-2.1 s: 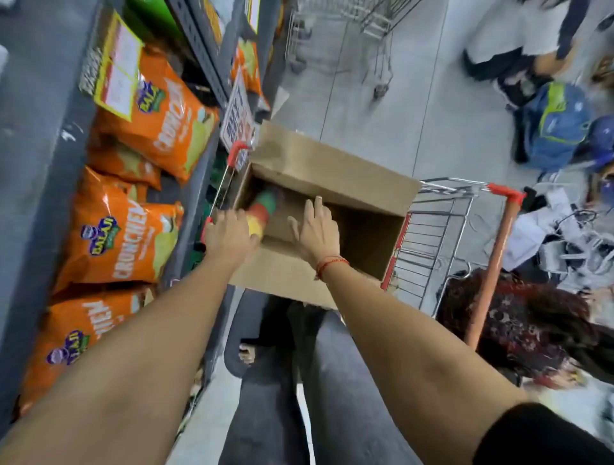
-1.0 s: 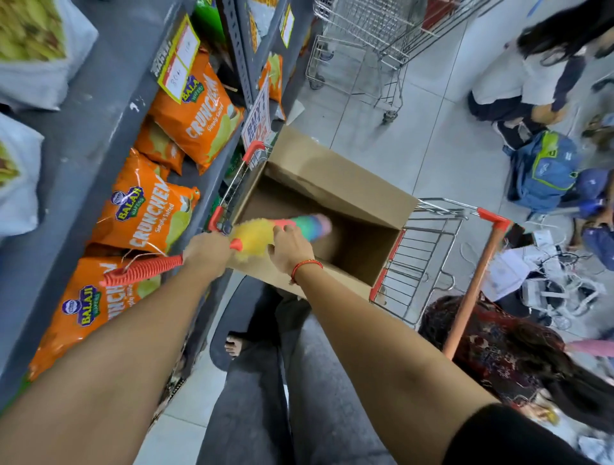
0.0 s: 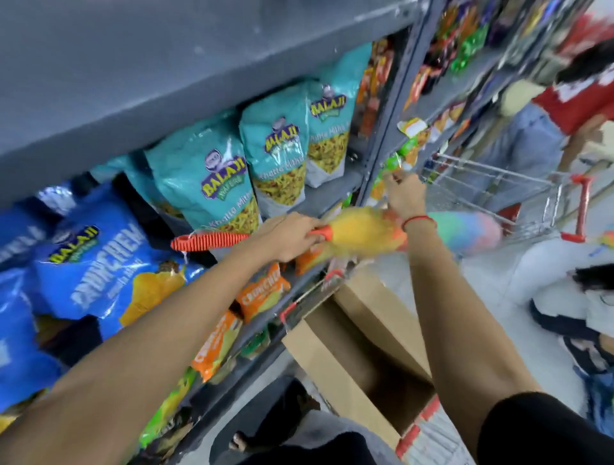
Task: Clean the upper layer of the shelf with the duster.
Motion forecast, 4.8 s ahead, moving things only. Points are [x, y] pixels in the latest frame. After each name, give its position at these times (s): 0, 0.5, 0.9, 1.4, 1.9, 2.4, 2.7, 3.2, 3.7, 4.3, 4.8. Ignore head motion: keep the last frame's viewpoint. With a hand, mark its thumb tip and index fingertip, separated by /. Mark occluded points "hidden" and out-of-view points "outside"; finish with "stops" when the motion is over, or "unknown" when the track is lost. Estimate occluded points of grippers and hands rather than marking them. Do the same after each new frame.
rainbow duster with red handle: [347, 233] [338, 26] [209, 49] [86, 17] outside outside outside outside [50, 26] [88, 39] [32, 37]
left hand: [324, 234]/[319, 231] [296, 48]/[295, 39] [166, 56]/[177, 80] [23, 30]/[13, 75] outside/[109, 19] outside outside outside outside [20, 44]/outside outside
right hand: [391, 185]/[390, 193] outside outside outside outside/[267, 17] outside outside/[299, 32] [299, 4]/[284, 29] [292, 4]/[283, 30] outside/[203, 59] [169, 61]/[173, 72]

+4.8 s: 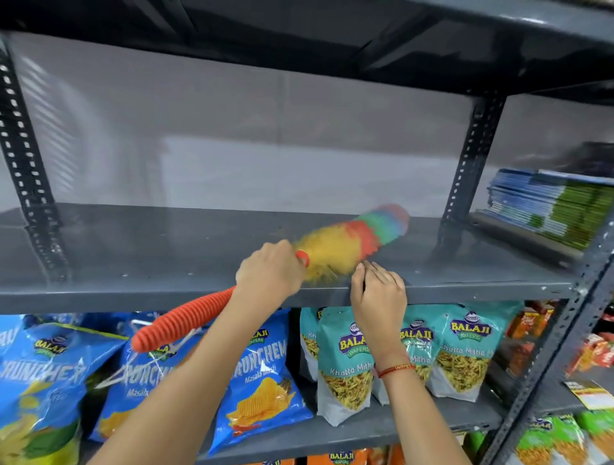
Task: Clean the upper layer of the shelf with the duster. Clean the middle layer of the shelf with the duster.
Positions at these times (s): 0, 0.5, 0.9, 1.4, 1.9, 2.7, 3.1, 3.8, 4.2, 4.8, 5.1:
rainbow duster with red handle: [318, 254] [220, 247] [264, 264] [193, 262] [147, 252] [9, 265] outside outside outside outside outside
left hand: [299, 253]/[284, 260] [207, 249]/[190, 265] [247, 264]/[225, 294] [180, 264]/[145, 294] [135, 252]/[92, 281] outside outside outside outside outside outside
right hand: [361, 272]/[360, 275] [364, 269]/[361, 272] [365, 266]/[361, 274] [345, 258]/[345, 275] [231, 261]/[239, 276] [146, 275]/[161, 286] [92, 269]/[103, 284] [14, 305]/[52, 285] [9, 299]/[44, 269] [8, 299]/[44, 261] [7, 300]/[43, 262]

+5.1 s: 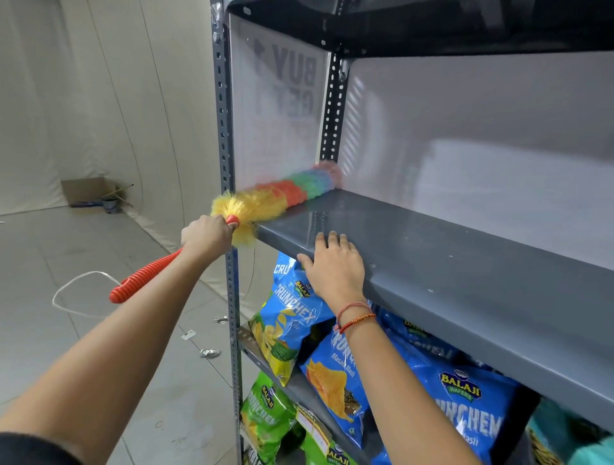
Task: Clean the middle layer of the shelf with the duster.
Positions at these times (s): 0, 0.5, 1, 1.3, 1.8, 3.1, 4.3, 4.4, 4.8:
rainbow duster with red handle: [242, 212] [234, 216] [251, 218] [254, 218] [253, 215] [369, 272] outside outside outside
left hand: [234, 222]/[216, 234] [221, 227]/[204, 232] [242, 224]/[219, 236] [246, 226]/[227, 239] [248, 223]/[228, 239] [372, 278]/[346, 301] outside outside outside
right hand: [302, 252]/[324, 232] [302, 251]/[323, 233] [302, 251]/[325, 232] [302, 251]/[325, 231] [302, 251]/[325, 231] [383, 235]/[394, 228] outside outside outside

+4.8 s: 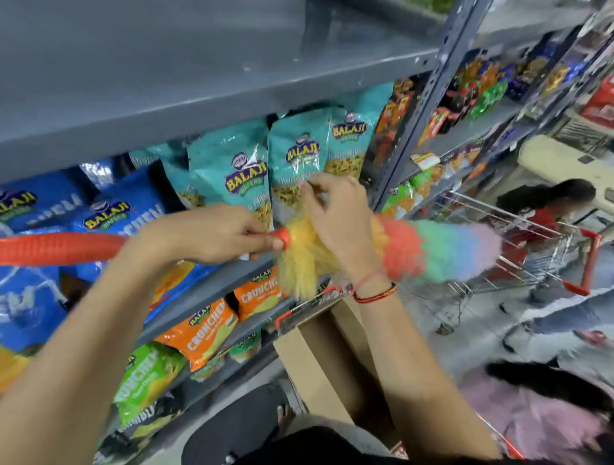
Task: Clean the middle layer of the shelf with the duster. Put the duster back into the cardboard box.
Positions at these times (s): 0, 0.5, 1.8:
rainbow duster with red handle: [302, 245] [302, 316] [319, 320]
left hand: [291, 239]/[254, 262] [298, 306]/[284, 295] [298, 309]/[299, 309]
right hand: [304, 177]/[304, 190] [339, 311]/[340, 321] [337, 326]/[339, 326]

